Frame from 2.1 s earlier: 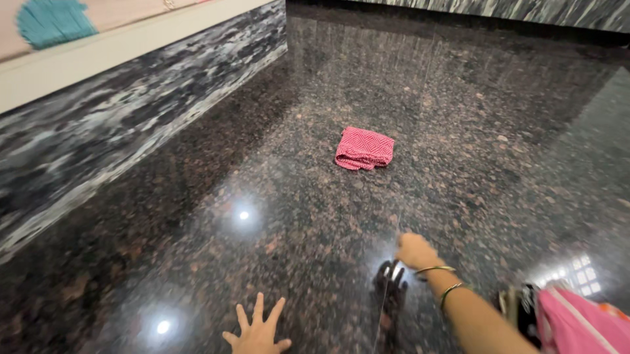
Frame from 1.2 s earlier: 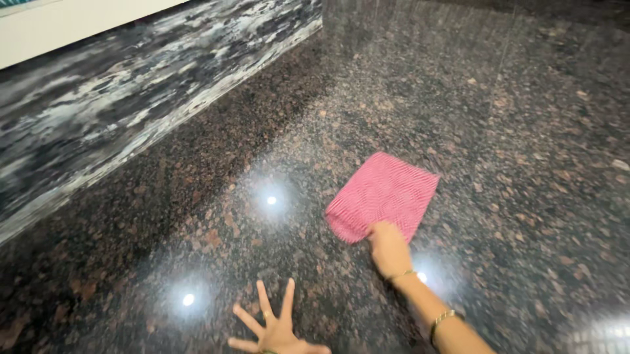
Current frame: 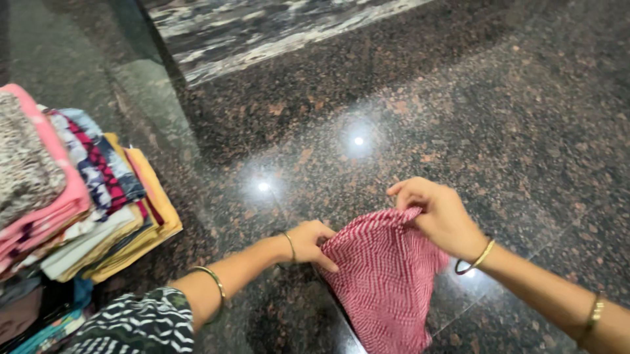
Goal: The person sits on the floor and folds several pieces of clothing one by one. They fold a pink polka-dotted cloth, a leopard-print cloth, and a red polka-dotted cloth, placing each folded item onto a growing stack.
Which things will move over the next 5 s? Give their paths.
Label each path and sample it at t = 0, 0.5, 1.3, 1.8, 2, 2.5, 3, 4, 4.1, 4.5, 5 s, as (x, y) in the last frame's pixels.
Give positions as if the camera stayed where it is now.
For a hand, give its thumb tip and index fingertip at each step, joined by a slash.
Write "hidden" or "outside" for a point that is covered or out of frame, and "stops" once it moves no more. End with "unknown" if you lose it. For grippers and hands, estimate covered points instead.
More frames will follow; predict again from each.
red cloth with white dots: (384, 275) (372, 245) (437, 197) (364, 147) (347, 184) (351, 261) (353, 254) (311, 254) (311, 256) (314, 241) (223, 266)
left hand: (334, 272)/(344, 247) (359, 231)/(347, 184) (320, 234)/(325, 220) (263, 131)/(273, 123) (266, 205)/(272, 204) (304, 277)/(289, 280) (293, 258)/(292, 228) (277, 216)/(274, 205) (276, 221)/(261, 210) (300, 251)/(288, 249) (159, 269)/(204, 269)
right hand: (409, 217)/(405, 211) (380, 173)/(371, 160) (539, 74)/(512, 79) (467, 120)/(458, 117) (452, 201)/(446, 188) (426, 259)/(443, 267) (406, 237)/(401, 221) (345, 263)/(347, 238) (347, 258)/(356, 237) (325, 248)/(324, 247) (247, 254)/(236, 244)

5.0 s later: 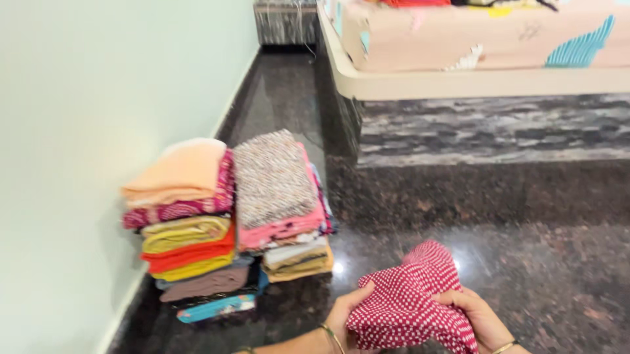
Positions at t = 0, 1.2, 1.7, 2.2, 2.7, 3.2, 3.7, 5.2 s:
red cloth with white dots: (413, 300) (258, 155) (258, 156) (263, 125) (263, 150) (265, 157) stops
left hand: (371, 283)/(393, 297) (249, 177)/(242, 164) (250, 179)/(250, 169) (255, 156)/(286, 153) (227, 154)/(256, 155) (267, 182)/(246, 150) (301, 202)/(258, 160) (305, 160)/(291, 134)
right hand: (439, 296)/(422, 287) (302, 172)/(292, 155) (289, 166)/(288, 160) (282, 120)/(280, 116) (298, 161)/(291, 140) (292, 173)/(300, 143) (268, 182)/(263, 157) (326, 174)/(327, 149)

